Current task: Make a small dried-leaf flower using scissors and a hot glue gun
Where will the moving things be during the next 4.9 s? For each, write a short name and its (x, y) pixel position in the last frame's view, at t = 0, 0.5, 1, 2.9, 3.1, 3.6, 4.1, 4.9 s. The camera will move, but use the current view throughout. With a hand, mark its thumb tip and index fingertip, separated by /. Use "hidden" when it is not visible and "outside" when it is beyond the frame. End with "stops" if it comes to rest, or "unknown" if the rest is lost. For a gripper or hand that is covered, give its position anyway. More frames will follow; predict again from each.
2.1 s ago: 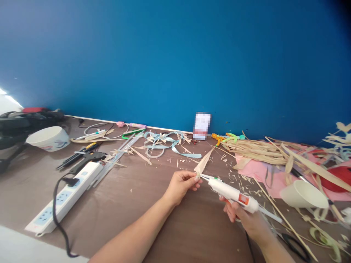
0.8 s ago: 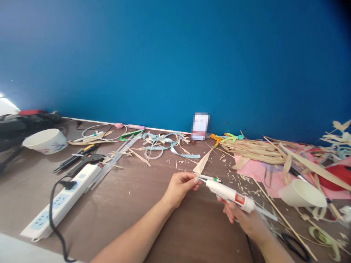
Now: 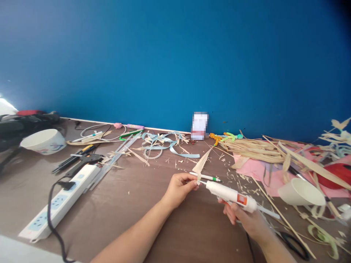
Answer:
white hot glue gun: (231, 196) (231, 195) (234, 195) (238, 193) (235, 195) (238, 194) (208, 192) (208, 189)
small dried-leaf flower: (198, 181) (198, 182) (198, 181) (199, 182) (200, 183) (196, 180) (194, 175) (202, 184)
left hand: (199, 182)/(200, 182) (199, 182)/(200, 182) (198, 181)/(199, 182) (200, 184)/(200, 185) (201, 185)/(202, 187) (197, 181)/(198, 182) (195, 179)/(195, 179) (203, 187)/(205, 188)
right hand: (229, 201)/(221, 203) (229, 200)/(220, 201) (232, 200)/(221, 201) (238, 200)/(226, 203) (233, 200)/(223, 203) (235, 198)/(226, 199) (220, 201)/(214, 188) (206, 187)/(205, 187)

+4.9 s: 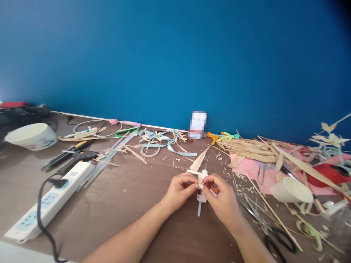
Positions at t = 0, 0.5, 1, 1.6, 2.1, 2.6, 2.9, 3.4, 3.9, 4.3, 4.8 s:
small dried-leaf flower: (200, 182) (201, 184) (202, 184) (204, 185) (204, 194) (203, 191) (196, 175) (196, 174) (193, 176) (196, 179) (196, 180)
left hand: (200, 185)/(203, 187) (200, 186)/(204, 187) (199, 185)/(203, 185) (201, 188)/(204, 186) (202, 193)/(202, 201) (200, 191)/(199, 194) (195, 179)/(193, 182) (195, 179)/(195, 176) (195, 179)/(195, 179) (197, 182)/(197, 183) (197, 182)/(198, 184)
right hand: (204, 185)/(203, 186) (204, 186)/(203, 184) (204, 186)/(204, 188) (205, 187)/(207, 191) (203, 198)/(206, 199) (202, 193)/(203, 191) (237, 165)/(234, 167) (230, 153)/(230, 157) (222, 159)/(220, 160) (204, 181)/(204, 182) (201, 187)/(196, 183)

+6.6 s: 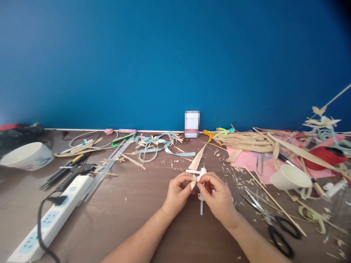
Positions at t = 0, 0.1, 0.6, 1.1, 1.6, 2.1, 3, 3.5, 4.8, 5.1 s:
white hot glue gun: (202, 187) (202, 187) (205, 188) (212, 183) (216, 187) (215, 188) (215, 193) stops
small dried-leaf flower: (194, 182) (194, 181) (187, 170) (190, 171) stops
left hand: (196, 183)/(198, 183) (196, 182)/(197, 182) (189, 173)/(189, 174) (193, 174)/(191, 176) (190, 172)/(190, 174) (191, 173)/(191, 175) (190, 172)/(190, 174) (191, 175)/(192, 176) (191, 173)/(190, 175) (193, 175)/(192, 176)
right hand: (200, 184)/(199, 188) (202, 182)/(200, 183) (216, 201)/(213, 188) (220, 192)/(214, 180) (215, 196)/(211, 198) (213, 197)/(215, 200) (213, 201)/(213, 194) stops

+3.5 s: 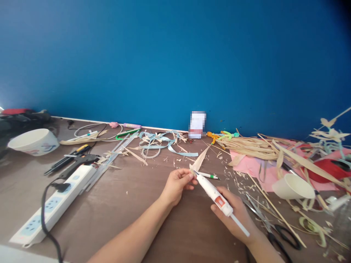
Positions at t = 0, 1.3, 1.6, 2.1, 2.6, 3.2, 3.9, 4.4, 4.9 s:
white hot glue gun: (214, 194) (218, 195) (216, 196) (216, 197) (216, 197) (214, 197) (219, 190) (249, 209) (244, 201)
right hand: (213, 203)/(213, 197) (216, 204)/(215, 196) (214, 205)/(213, 195) (214, 205)/(214, 198) (215, 206)/(215, 197) (215, 206)/(214, 197) (232, 205)/(225, 185) (258, 229)/(260, 214) (251, 217)/(254, 204)

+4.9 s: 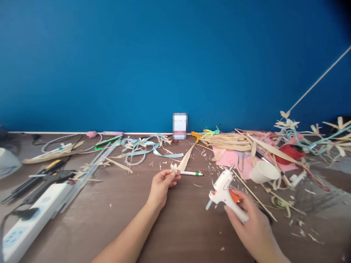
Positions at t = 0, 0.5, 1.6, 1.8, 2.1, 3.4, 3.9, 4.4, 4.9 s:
white hot glue gun: (224, 191) (217, 156) (255, 182) (256, 182) (250, 182) stops
small dried-leaf flower: (174, 169) (174, 170) (175, 170) (176, 170) (177, 171) (182, 177) stops
left hand: (176, 172)/(175, 173) (177, 172)/(177, 173) (177, 174)/(177, 173) (178, 174)/(177, 174) (180, 175)/(179, 176) (183, 179)/(185, 178) (182, 181)/(185, 178) (181, 180)/(185, 179) (184, 180)/(186, 176)
right hand: (230, 205)/(232, 192) (220, 167)/(223, 153) (251, 193)/(260, 183) (250, 192)/(261, 183) (256, 195)/(261, 183) (186, 181)/(183, 182) stops

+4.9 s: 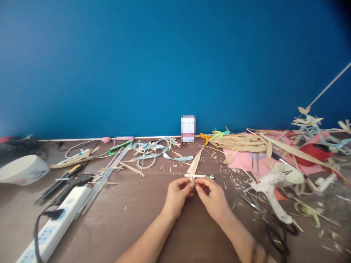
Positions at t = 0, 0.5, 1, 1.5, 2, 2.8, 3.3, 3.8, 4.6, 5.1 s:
small dried-leaf flower: (192, 180) (193, 181) (194, 182) (194, 181) (196, 184) (188, 175) (188, 174) (188, 173) (190, 175) (192, 176)
left hand: (195, 183)/(197, 179) (195, 183)/(196, 181) (195, 185)/(195, 182) (195, 185)/(196, 182) (196, 186)/(197, 184) (191, 180)/(190, 179) stops
right hand: (198, 186)/(193, 184) (198, 185)/(194, 183) (199, 185)/(194, 184) (198, 184)/(195, 185) (197, 185)/(195, 185) (212, 187)/(208, 186) unknown

